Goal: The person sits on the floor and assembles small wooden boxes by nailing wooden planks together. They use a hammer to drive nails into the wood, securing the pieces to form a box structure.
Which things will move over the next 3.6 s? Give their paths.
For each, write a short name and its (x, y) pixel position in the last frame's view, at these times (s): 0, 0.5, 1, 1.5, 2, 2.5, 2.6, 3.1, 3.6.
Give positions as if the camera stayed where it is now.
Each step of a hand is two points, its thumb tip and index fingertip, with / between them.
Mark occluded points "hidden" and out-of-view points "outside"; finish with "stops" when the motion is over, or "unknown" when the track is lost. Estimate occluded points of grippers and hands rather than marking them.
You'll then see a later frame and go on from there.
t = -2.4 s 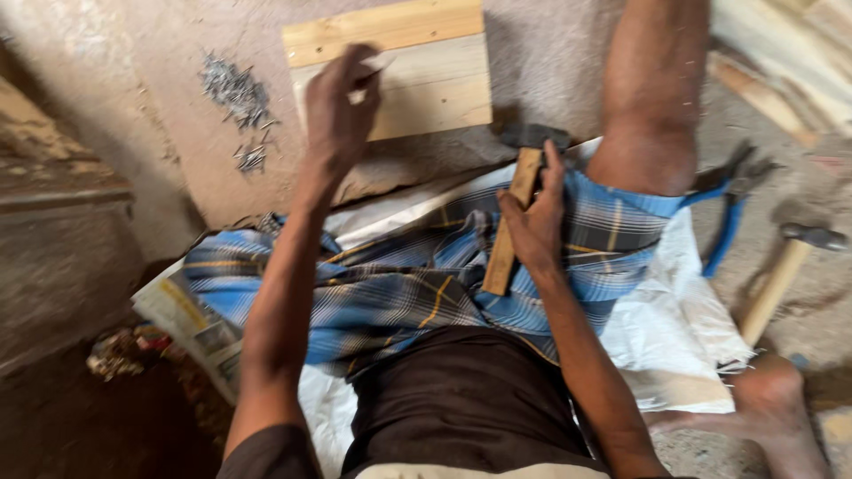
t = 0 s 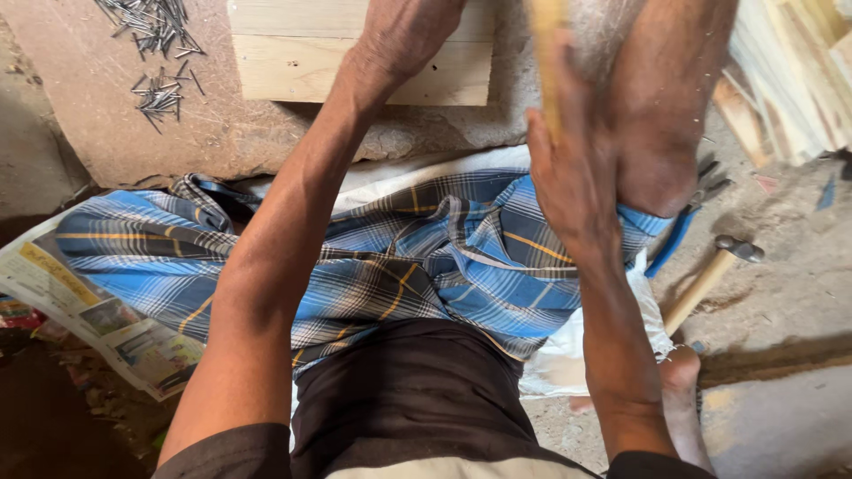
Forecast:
square-headed hammer with wooden handle: (550, 60) (619, 95) (551, 61) (535, 180) (528, 173) stops
right hand: (535, 119)/(580, 56) (536, 139)/(572, 86) (534, 139)/(557, 99) (500, 217)/(547, 161) (495, 210)/(545, 152) (503, 205)/(540, 149) (500, 205)/(537, 149) (498, 198)/(531, 150) (502, 204)/(528, 156)

